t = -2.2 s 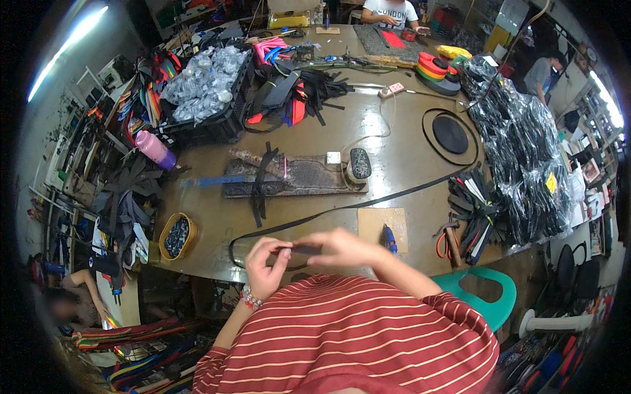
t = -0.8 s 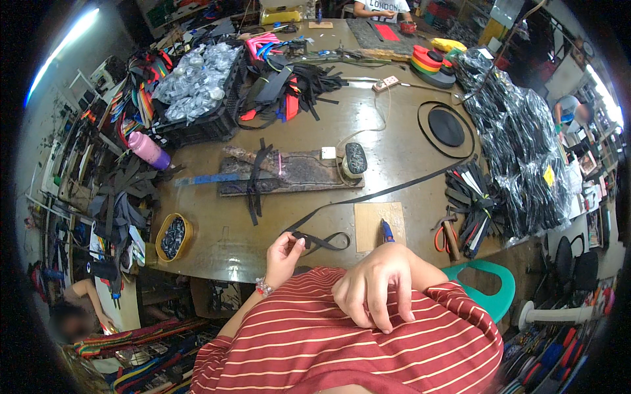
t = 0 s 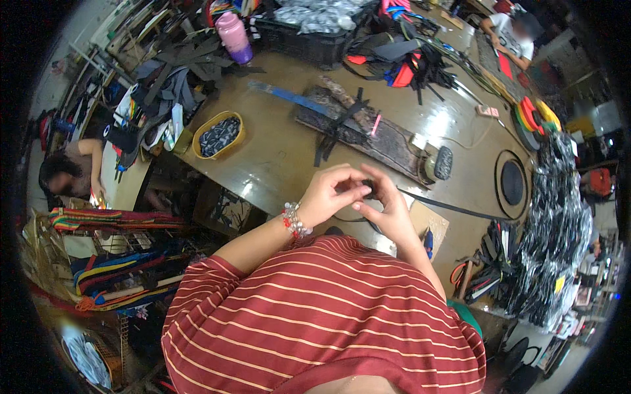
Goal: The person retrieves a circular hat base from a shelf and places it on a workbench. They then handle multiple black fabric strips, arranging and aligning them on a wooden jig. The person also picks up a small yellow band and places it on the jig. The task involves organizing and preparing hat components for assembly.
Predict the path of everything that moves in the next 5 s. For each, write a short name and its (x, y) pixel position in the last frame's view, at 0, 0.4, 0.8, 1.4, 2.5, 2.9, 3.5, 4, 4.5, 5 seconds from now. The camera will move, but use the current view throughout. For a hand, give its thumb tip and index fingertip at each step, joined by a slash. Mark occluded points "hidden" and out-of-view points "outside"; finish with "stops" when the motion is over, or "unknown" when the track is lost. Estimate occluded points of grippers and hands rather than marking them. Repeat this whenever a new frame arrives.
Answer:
long black webbing strap: (368, 187) (334, 126) (329, 123) (354, 127) (327, 132) (350, 132) (333, 116) (395, 137) (325, 113) (329, 124)
left hand: (361, 185)/(361, 181) (278, 101)/(274, 104) (274, 103)/(268, 105) (332, 120)/(333, 121) (268, 101)/(270, 104) (319, 123)/(323, 120) (277, 100)/(273, 103) (276, 94)/(269, 99) (281, 93)/(277, 98) (269, 100)/(260, 103)
right hand: (357, 205)/(366, 173) (397, 155)/(401, 157) (390, 152)/(396, 155) (358, 129)/(358, 134) (382, 151)/(387, 154) (345, 136)/(347, 140) (393, 134)/(396, 140) (395, 143)/(394, 148) (373, 134)/(379, 133) (390, 147)/(396, 152)

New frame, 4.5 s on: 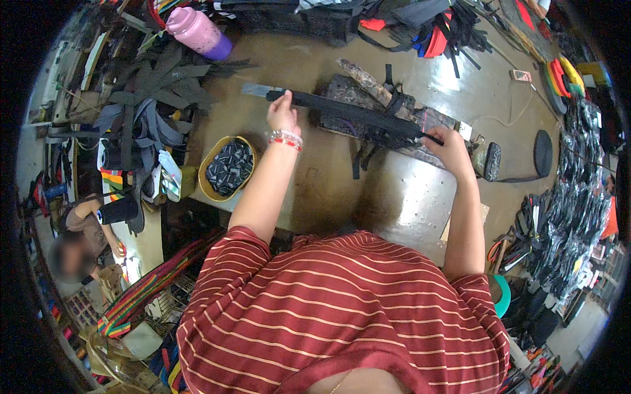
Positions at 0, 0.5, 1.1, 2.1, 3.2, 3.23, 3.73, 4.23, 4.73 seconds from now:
long black webbing strap: (355, 112) (355, 115) (366, 128) (437, 148) (421, 221) (420, 221) (408, 208) (353, 183) (366, 116)
left hand: (287, 90)/(284, 97) (271, 95)/(260, 100) (346, 123)/(345, 120) (276, 89)/(275, 90) unknown
right hand: (420, 139)/(426, 134) (430, 137)/(436, 139) (378, 139)/(379, 138) (439, 158)/(444, 162) (426, 230)/(428, 226) (425, 231)/(428, 226) (414, 221)/(417, 214) (363, 198)/(365, 190) (448, 162)/(453, 158)

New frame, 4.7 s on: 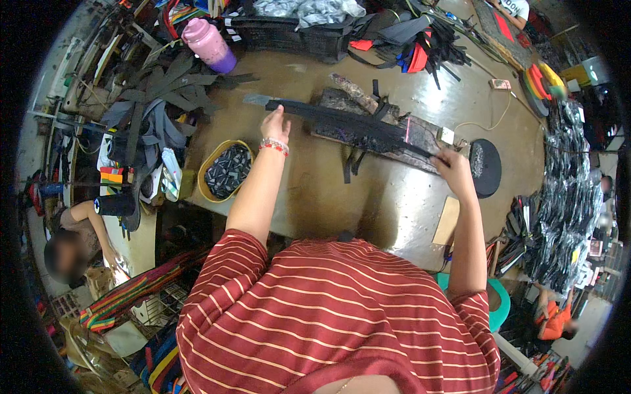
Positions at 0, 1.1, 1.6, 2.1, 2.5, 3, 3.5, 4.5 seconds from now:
black webbing roll: (486, 167) (486, 167) (486, 167) (486, 167) (486, 167) (484, 177) (522, 122) (522, 122)
long black webbing strap: (355, 125) (470, 215) (470, 215) (448, 157) (459, 193) (483, 181) (410, 199) (358, 102)
bundle of black strips: (340, 122) (406, 104) (366, 111) (359, 125) (367, 117) stops
left hand: (280, 107)/(276, 111) (405, 69)/(401, 56) (379, 55)/(374, 42) (386, 86)/(376, 75) (383, 192)/(389, 197) (378, 210)/(380, 215) (290, 195)/(288, 197) (273, 106)/(269, 111)
right hand: (433, 161)/(437, 159) (384, 148)/(375, 138) (345, 162)/(334, 169) (411, 184)/(417, 183) (396, 200)/(397, 205) (466, 182)/(466, 181) (493, 156)/(495, 152) (419, 138)/(422, 141)

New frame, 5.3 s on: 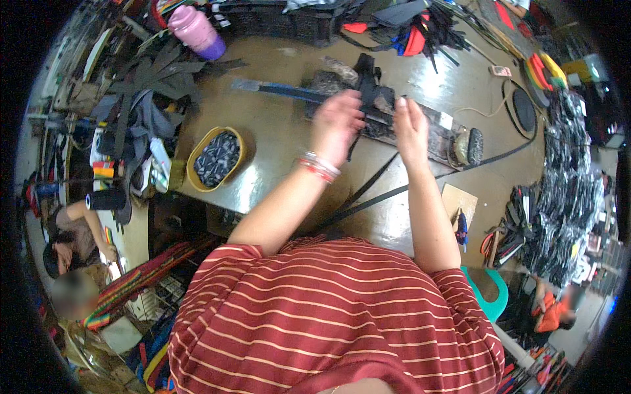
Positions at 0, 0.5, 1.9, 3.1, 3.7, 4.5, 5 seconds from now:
long black webbing strap: (392, 113) (352, 105) (342, 98) (338, 101) (365, 121) (339, 112) (355, 121)
left hand: (340, 95)/(340, 100) (265, 86)/(262, 92) (264, 90)/(260, 95) (265, 92)/(259, 95) (347, 107)/(347, 104) (257, 95)/(245, 100) (339, 115)/(340, 111)
right hand: (402, 105)/(396, 114) (434, 135)/(439, 135) (417, 118)/(422, 123) (414, 117)/(417, 122) (369, 125)/(371, 125) (411, 145)/(415, 147) (362, 136)/(365, 131)

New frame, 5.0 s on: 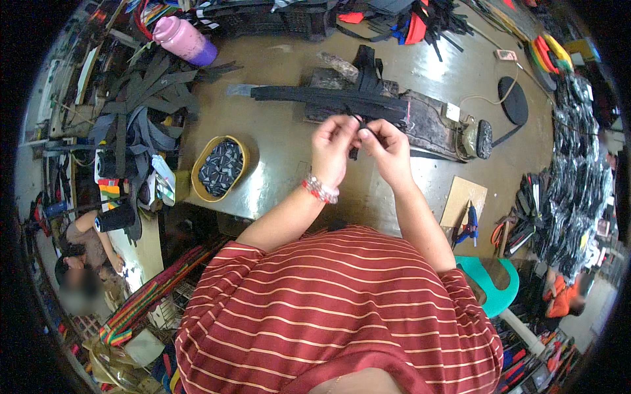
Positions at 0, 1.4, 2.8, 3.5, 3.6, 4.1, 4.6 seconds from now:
long black webbing strap: (359, 122) (498, 179) (328, 166) (344, 103) (424, 133) (375, 125) (346, 95)
bundle of black strips: (330, 98) (374, 72) (361, 99) stops
left hand: (341, 118)/(342, 113) (352, 67)/(347, 51) (317, 152)/(319, 153) (264, 95)/(259, 100) (263, 95)/(258, 99) (360, 123)/(358, 122) (265, 92)/(262, 97)
right hand: (366, 137)/(370, 132) (346, 127)/(336, 107) (349, 191)/(355, 188) (418, 125)/(423, 126) (418, 130)/(423, 132) (379, 136)/(383, 131) (424, 111)/(430, 111)

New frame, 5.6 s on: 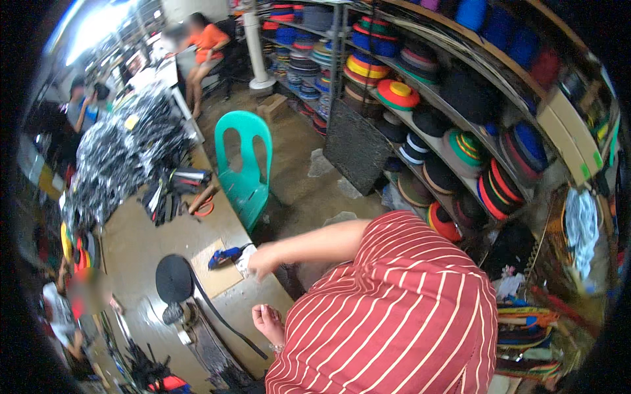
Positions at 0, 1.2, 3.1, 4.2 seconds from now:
left hand: (261, 306)/(264, 309) (445, 72)/(444, 72) (486, 69)/(489, 70) (443, 31)/(444, 30)
right hand: (263, 282)/(261, 274) (564, 100)/(577, 107) (575, 119)/(576, 116) (525, 80)/(526, 71)

